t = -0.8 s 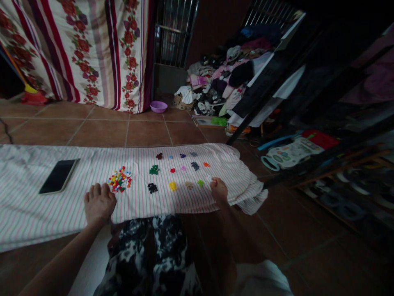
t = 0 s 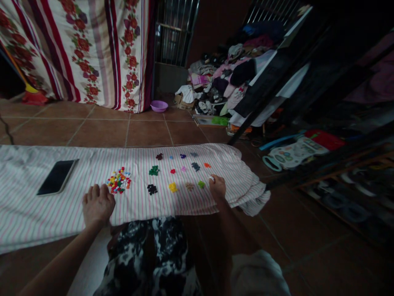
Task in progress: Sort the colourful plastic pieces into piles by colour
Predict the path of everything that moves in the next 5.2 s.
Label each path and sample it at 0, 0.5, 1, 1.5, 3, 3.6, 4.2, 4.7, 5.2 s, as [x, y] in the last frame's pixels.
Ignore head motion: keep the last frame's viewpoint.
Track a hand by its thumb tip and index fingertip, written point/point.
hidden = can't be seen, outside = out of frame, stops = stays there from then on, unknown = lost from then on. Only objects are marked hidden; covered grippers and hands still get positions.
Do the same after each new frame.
small white plastic piece: hidden hidden hidden hidden [128, 189] [130, 186] [163, 183] [208, 184] [217, 181]
right hand: [211, 180]/[210, 177] [214, 182]/[212, 177] [190, 175]/[186, 171] [131, 189]/[127, 183] [128, 189]/[125, 186] [132, 188]/[130, 185] [164, 185]/[162, 181] [212, 186]/[209, 183] [220, 183]/[216, 181]

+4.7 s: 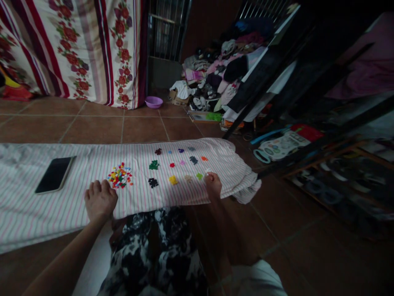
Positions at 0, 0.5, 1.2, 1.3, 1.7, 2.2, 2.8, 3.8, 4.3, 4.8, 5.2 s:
small white plastic piece: [206, 175] [214, 172] [212, 171] [210, 171] hidden hidden hidden hidden hidden hidden hidden
small orange plastic piece: hidden hidden hidden hidden hidden hidden [131, 183] [181, 163] [208, 160] stops
right hand: [209, 177]/[207, 174] [216, 174]/[213, 172] [215, 174]/[212, 170] [214, 174]/[212, 170] [202, 166]/[200, 163] [140, 185]/[135, 181] [132, 187]/[131, 185] [183, 167]/[180, 164] [212, 163]/[208, 161] [207, 163]/[203, 158] [208, 161]/[204, 159]

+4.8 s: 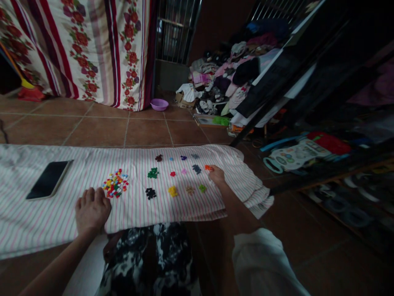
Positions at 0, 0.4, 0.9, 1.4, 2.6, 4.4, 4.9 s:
small orange plastic piece: hidden hidden hidden hidden [128, 187] [212, 168] [211, 166]
right hand: [212, 173]/[207, 167] [212, 171]/[209, 168] [187, 167]/[183, 164] [129, 190]/[127, 188] [130, 192]/[127, 191] [215, 170]/[212, 168] [213, 171]/[209, 166]

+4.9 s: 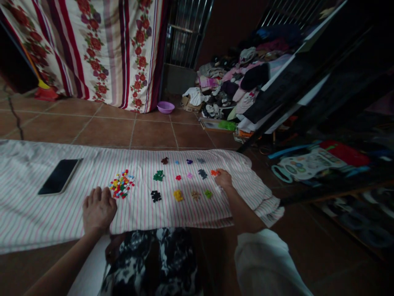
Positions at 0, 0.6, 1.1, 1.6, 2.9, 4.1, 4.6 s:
small red plastic piece: hidden hidden hidden hidden [130, 185] [180, 180] [179, 177]
right hand: [219, 177]/[215, 172] [218, 177]/[215, 169] [189, 181]/[183, 178] [136, 199]/[129, 194] [133, 189]/[131, 186] [184, 183]/[181, 182] [181, 181]/[179, 178]

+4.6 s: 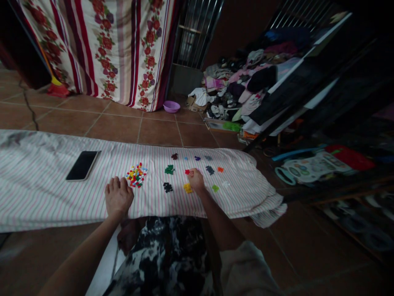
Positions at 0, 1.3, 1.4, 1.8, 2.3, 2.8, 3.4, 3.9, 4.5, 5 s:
small red plastic piece: hidden [143, 178] [143, 178] [144, 178] [149, 177] [149, 177] [154, 176] [190, 167] [188, 169] [187, 169]
right hand: [190, 176]/[189, 173] [148, 180]/[141, 179] [147, 180]/[141, 179] [144, 179]/[143, 179] [150, 179]/[148, 178] [151, 179]/[148, 178] [155, 178]/[153, 177] [192, 168]/[189, 166] [190, 170]/[185, 170] [191, 168]/[186, 165]

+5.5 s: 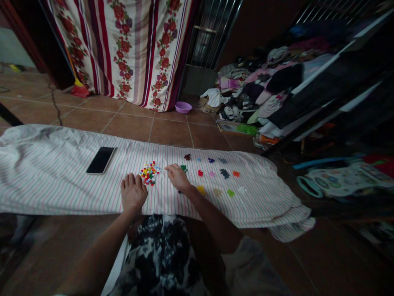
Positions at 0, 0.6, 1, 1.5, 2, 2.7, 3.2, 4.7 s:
small light blue plastic piece: [158, 169] [158, 168] [161, 166] [179, 156] [202, 158] [200, 158] stops
right hand: [170, 172]/[163, 170] [162, 168]/[157, 168] [162, 168]/[160, 167] [180, 161]/[177, 157] [204, 160]/[201, 158] [200, 161]/[197, 157] [201, 161]/[196, 159] [165, 170]/[158, 168]

